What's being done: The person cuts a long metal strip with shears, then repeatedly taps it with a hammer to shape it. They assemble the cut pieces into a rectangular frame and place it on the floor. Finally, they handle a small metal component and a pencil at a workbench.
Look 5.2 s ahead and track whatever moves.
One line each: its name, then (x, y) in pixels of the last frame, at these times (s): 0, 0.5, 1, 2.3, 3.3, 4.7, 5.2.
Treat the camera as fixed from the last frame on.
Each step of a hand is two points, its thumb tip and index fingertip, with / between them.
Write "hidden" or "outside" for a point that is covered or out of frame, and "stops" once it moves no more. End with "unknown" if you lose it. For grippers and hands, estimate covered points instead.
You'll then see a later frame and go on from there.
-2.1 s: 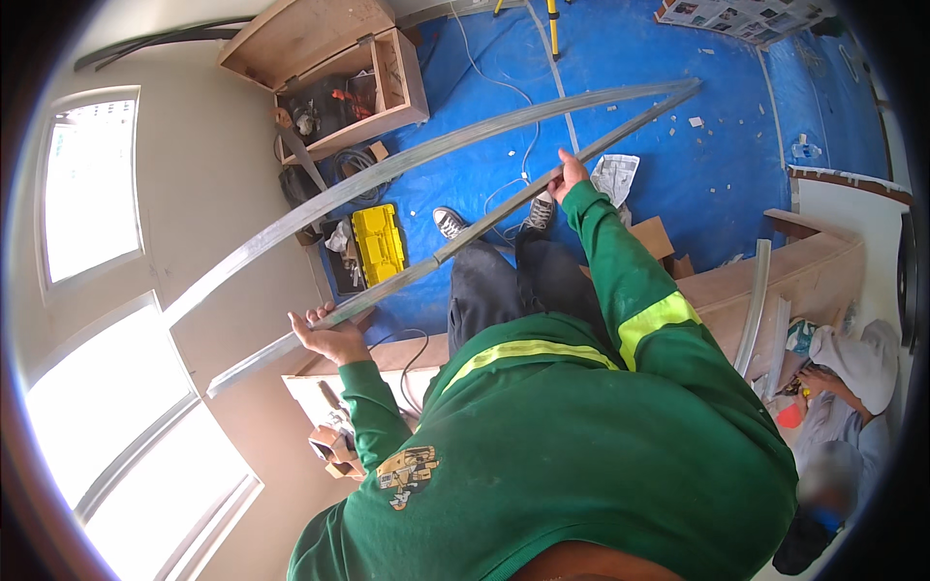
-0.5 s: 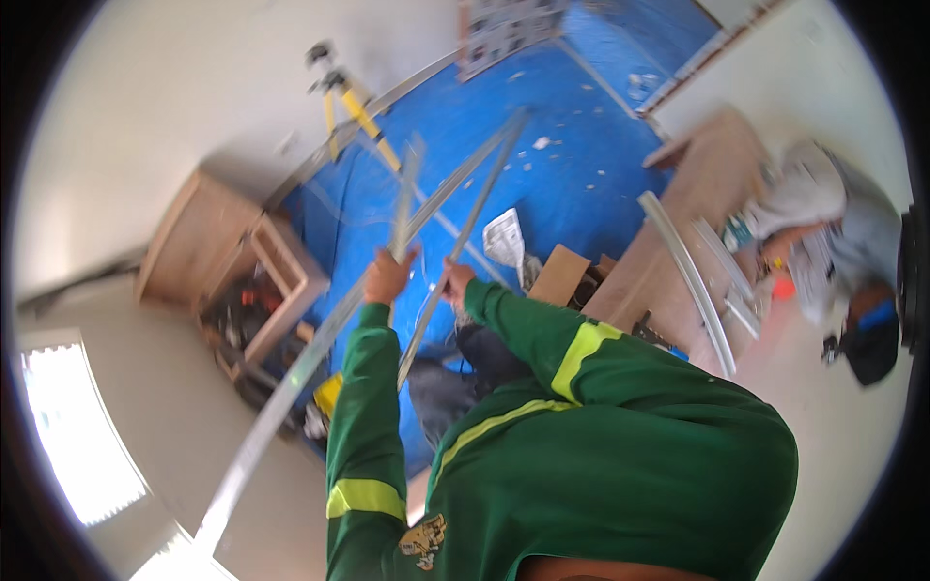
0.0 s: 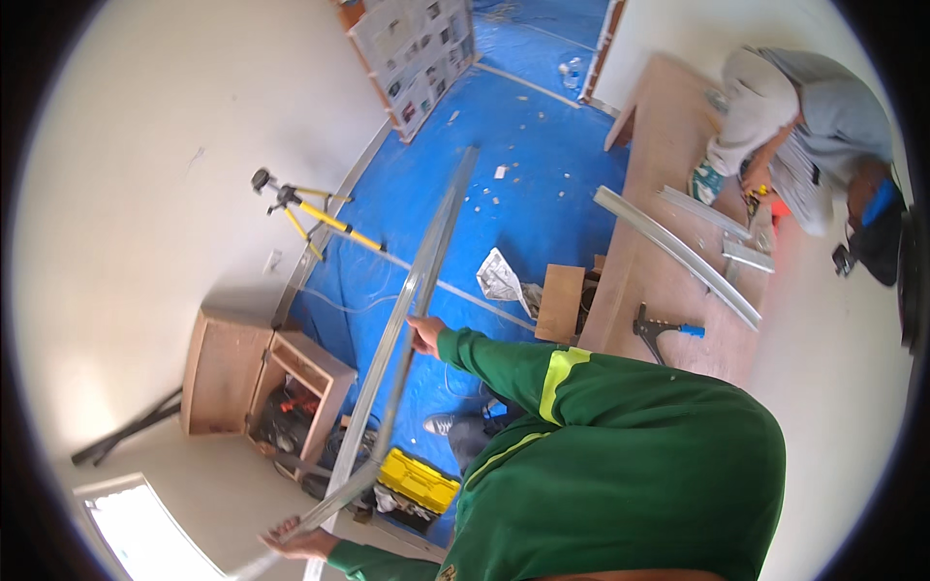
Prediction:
short metal channel piece: (320, 516) (337, 422) (333, 432) (372, 534) (304, 507) (355, 563) (365, 566)
medium-length metal channel: (423, 302) (456, 317) (463, 319) (422, 324) (444, 331) (451, 336) (452, 340)
left hand: (271, 527)/(267, 513) (326, 406)/(319, 387) (316, 419)/(320, 411) (341, 576)/(348, 568) (261, 500)/(258, 500) (311, 577)/(313, 570) outside
right hand: (405, 316)/(407, 327) (448, 320)/(452, 327) (453, 321)/(457, 329) (406, 318)/(411, 322) (432, 333)/(437, 337) (435, 344)/(440, 347) (438, 350)/(442, 352)

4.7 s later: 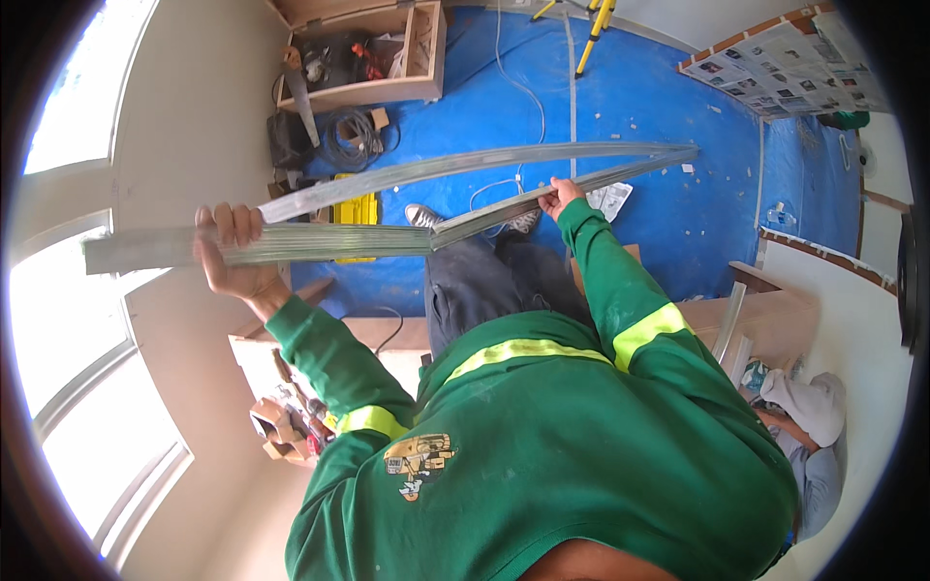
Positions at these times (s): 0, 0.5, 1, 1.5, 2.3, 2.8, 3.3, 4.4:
short metal channel piece: (269, 244) (277, 258) (276, 265) (282, 259) (285, 228) (310, 254) (328, 279) (281, 264)
long metal channel: (400, 174) (400, 174) (400, 174) (400, 174) (400, 174) (400, 174) (400, 174) (302, 236)
left hand: (206, 213)/(215, 206) (201, 285)/(207, 250) (193, 290)/(198, 240) (195, 276)/(207, 264) (176, 217)/(193, 202) (228, 253)/(237, 249) (263, 280)/(269, 299) (244, 258)/(252, 247)
right hand: (554, 174)/(552, 180) (546, 179)/(544, 184) (543, 177)/(542, 183) (548, 181)/(544, 186) (557, 176)/(555, 184) (552, 175)/(551, 181) (554, 184)/(554, 192) (538, 164)/(525, 189)

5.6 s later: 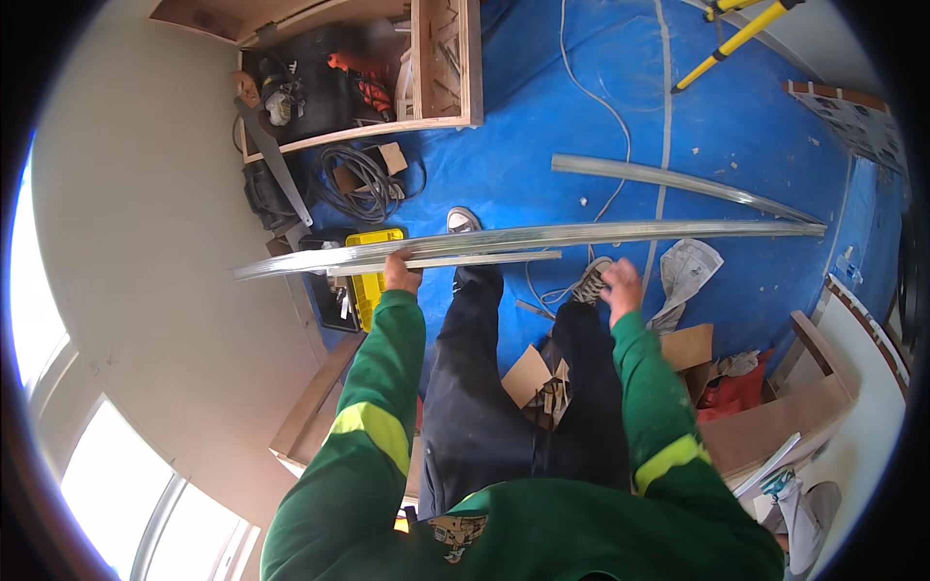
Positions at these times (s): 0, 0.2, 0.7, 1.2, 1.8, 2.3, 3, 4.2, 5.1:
short metal channel piece: (443, 261) (450, 260) (521, 178) (648, 339) (670, 410) (715, 385) (808, 349) (845, 322) (878, 297)
long metal channel: (523, 237) (527, 230) (533, 208) stops
orange corded drill: (363, 81) (363, 81) (363, 81) (362, 82) (292, 86) (534, 36) (792, 107) (885, 191) hidden
left hand: (417, 258)/(408, 247) (426, 261)/(416, 247) (462, 141)/(465, 142) (342, 75)/(330, 58) (240, 87)/(214, 94) (536, 85)/(475, 76) (792, 102)/(767, 83) (883, 173)/(881, 173) unknown
right hand: (609, 272)/(615, 260) (547, 319)/(563, 299) (575, 282)/(585, 254) (625, 428)/(640, 410) (607, 481)/(617, 477) (654, 438)/(655, 426) (784, 389)/(772, 392) (842, 340)/(834, 346) (876, 317)/(872, 317)

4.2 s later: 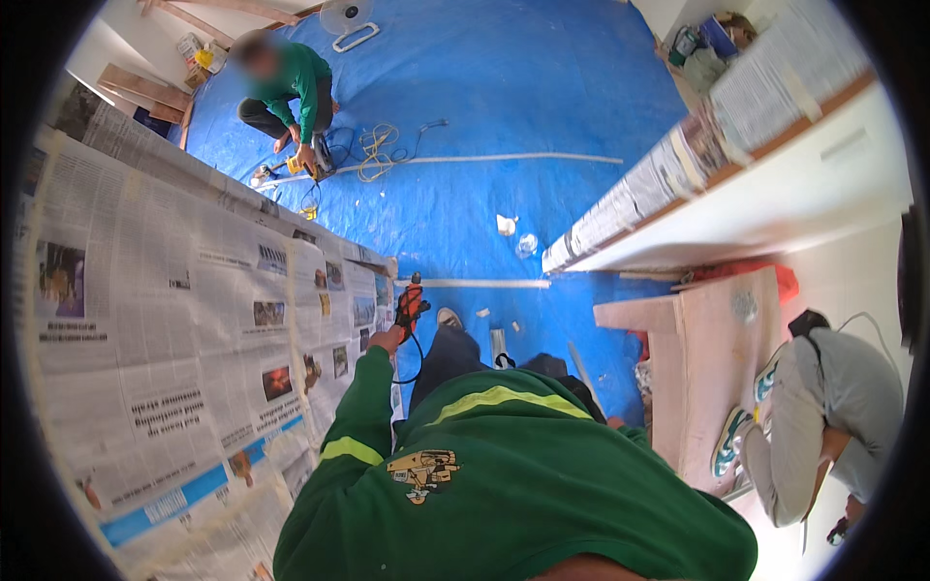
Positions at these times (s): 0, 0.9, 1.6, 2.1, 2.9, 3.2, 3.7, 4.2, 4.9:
short metal channel piece: (584, 378) (539, 226) (530, 217) (561, 183) (511, 182) (499, 166) (505, 170) (461, 196) (430, 197)
orange corded drill: (410, 306) (349, 208) (350, 227) (337, 212) stops
left hand: (395, 339)/(395, 328) (345, 218)/(352, 235) (352, 232)/(358, 238) (336, 220)/(338, 221) (371, 215)/(375, 219) (357, 197)/(358, 200) (435, 314)/(432, 320) (409, 323)/(407, 320) (499, 333)/(500, 337)
right hand: (597, 420)/(604, 423) (567, 272)/(570, 277) (579, 223)/(583, 232) (596, 177)/(605, 190) (546, 194)/(553, 201) (534, 181)/(536, 186) (528, 187)/(532, 191) (505, 200)/(512, 196) (472, 175)/(472, 170)

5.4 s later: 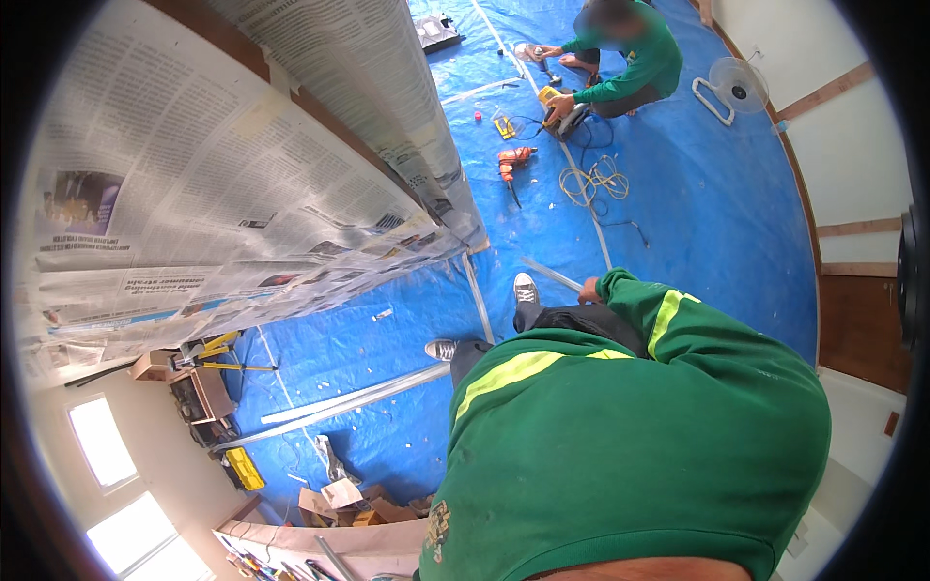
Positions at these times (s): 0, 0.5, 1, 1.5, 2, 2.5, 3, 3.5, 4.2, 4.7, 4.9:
short metal channel piece: (555, 277) (565, 222) (556, 252) (515, 284) (469, 318) (344, 405) (327, 446) (312, 482) (345, 455) (317, 466) (302, 469)
left hand: (458, 408)/(457, 407) (433, 389)/(433, 386) (435, 370)/(436, 368) (449, 384)/(449, 383) (440, 381)/(442, 378) (313, 440)/(313, 434) (327, 493)/(328, 487) (318, 501)/(321, 495) (354, 434)/(373, 436) (320, 453)/(333, 452) (308, 455)/(319, 455)
right hand: (577, 307)/(586, 301) (566, 251)/(575, 255) (575, 289)/(579, 284) (593, 306)/(595, 298) (518, 301)/(506, 298) (413, 345)/(418, 335) (341, 352)/(351, 342) (306, 412)/(315, 403) (280, 317)/(289, 316) (272, 340)/(280, 335) (260, 350)/(266, 343)

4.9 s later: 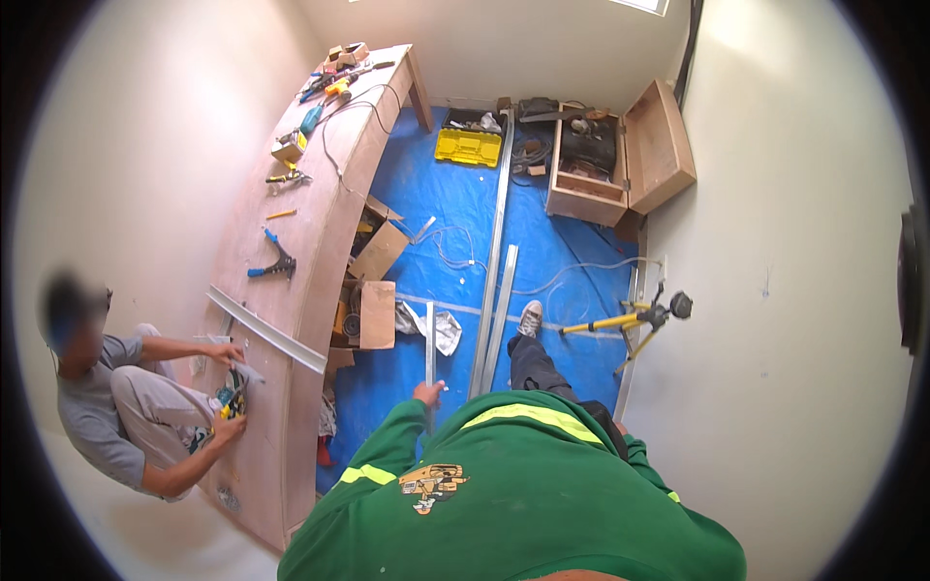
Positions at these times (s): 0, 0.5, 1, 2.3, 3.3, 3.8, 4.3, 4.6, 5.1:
short metal channel piece: (430, 363) (415, 312) (410, 260) (326, 176) (328, 169) stops
left hand: (444, 382)/(436, 389) (436, 342)/(420, 355) (434, 292)/(430, 303) (339, 174)/(320, 174) (376, 111)/(376, 114) (330, 145)/(331, 151) (361, 87)/(361, 93) (360, 87)/(362, 93) (336, 101)/(341, 105)
right hand: (595, 422)/(595, 423) (612, 129)/(606, 117) unknown

